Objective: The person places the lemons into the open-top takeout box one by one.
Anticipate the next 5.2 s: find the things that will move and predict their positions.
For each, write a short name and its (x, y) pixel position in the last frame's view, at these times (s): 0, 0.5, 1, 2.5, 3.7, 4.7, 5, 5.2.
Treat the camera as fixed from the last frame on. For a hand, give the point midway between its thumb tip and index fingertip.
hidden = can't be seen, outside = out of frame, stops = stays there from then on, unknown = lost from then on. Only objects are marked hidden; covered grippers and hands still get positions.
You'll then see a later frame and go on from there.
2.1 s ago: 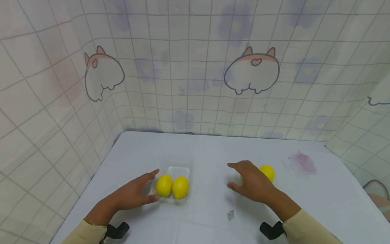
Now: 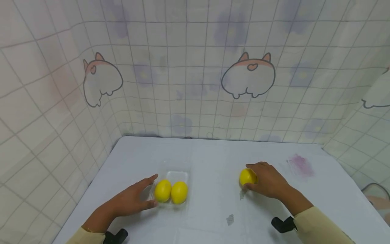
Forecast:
yellow lemon: (247, 178) (247, 178) (246, 179) (224, 170) (209, 168) (195, 169) (192, 168) (190, 169)
right hand: (243, 174) (243, 174) (242, 176) (220, 167) (205, 166) (193, 166) (189, 166) (187, 166)

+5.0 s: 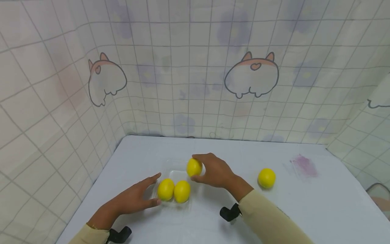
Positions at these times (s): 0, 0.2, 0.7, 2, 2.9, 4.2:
yellow lemon: (194, 167) (192, 168) (188, 169) (180, 171) (180, 174) (182, 174)
right hand: (192, 165) (190, 165) (186, 166) (179, 168) (183, 169) (203, 169)

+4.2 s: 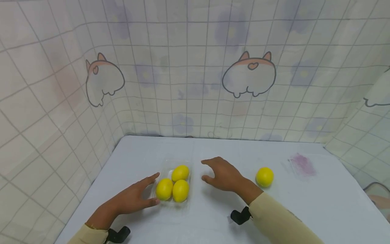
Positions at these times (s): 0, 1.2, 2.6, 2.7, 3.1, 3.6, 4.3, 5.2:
yellow lemon: (264, 177) (264, 177) (264, 177) (264, 177) (264, 177) (264, 177) (264, 176) (256, 173)
right hand: (201, 168) (223, 170) (248, 169) (250, 169) (255, 170) (258, 171) (260, 174) (252, 169)

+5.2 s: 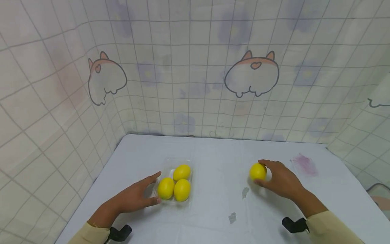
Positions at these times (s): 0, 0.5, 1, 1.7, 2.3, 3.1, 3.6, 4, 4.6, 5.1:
yellow lemon: (258, 173) (250, 170) (243, 168) (233, 167) (225, 166) (214, 166) (208, 167) (204, 166) (197, 167) (193, 168)
right hand: (254, 169) (245, 167) (239, 166) (230, 165) (222, 164) (212, 164) (206, 165) (202, 165) (195, 165) (191, 165)

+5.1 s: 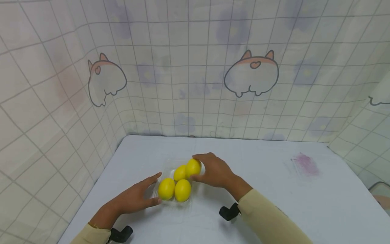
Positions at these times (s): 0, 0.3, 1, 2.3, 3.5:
yellow lemon: (193, 168) (191, 168) (188, 169) (186, 171) (185, 174)
right hand: (192, 165) (190, 165) (187, 166) (184, 165) (187, 169)

